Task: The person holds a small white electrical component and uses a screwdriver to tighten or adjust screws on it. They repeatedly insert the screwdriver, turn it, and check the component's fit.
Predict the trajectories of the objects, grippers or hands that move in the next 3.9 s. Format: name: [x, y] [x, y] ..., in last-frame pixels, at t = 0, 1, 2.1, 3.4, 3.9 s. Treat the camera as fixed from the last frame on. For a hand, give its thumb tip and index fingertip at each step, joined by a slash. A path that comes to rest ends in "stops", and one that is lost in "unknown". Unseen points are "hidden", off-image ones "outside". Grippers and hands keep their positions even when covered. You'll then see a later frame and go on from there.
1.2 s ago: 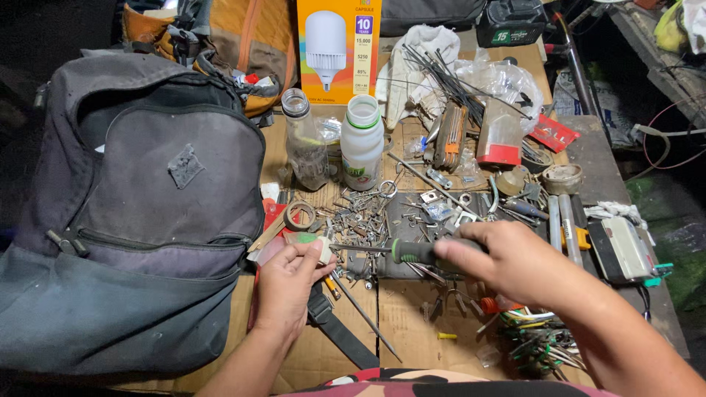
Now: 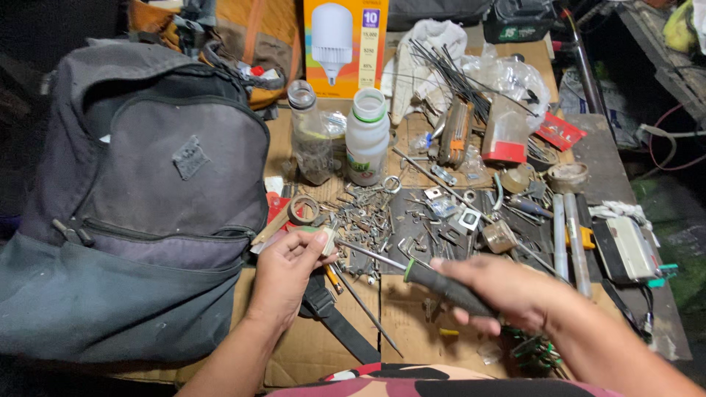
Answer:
small white electrical plug: [327, 240] [335, 234] [332, 236] [356, 235] [356, 236]
green and black screwdriver: [421, 275] [439, 267] [430, 272] [443, 270] [443, 271]
left hand: [321, 237]/[327, 241] [317, 227]/[334, 225] [318, 232]/[345, 222] [243, 216]/[357, 210] [242, 217]/[358, 211]
right hand: [433, 259]/[443, 300] [425, 265]/[410, 275] [461, 229]/[417, 225] [529, 199]/[412, 212] [530, 200]/[412, 212]

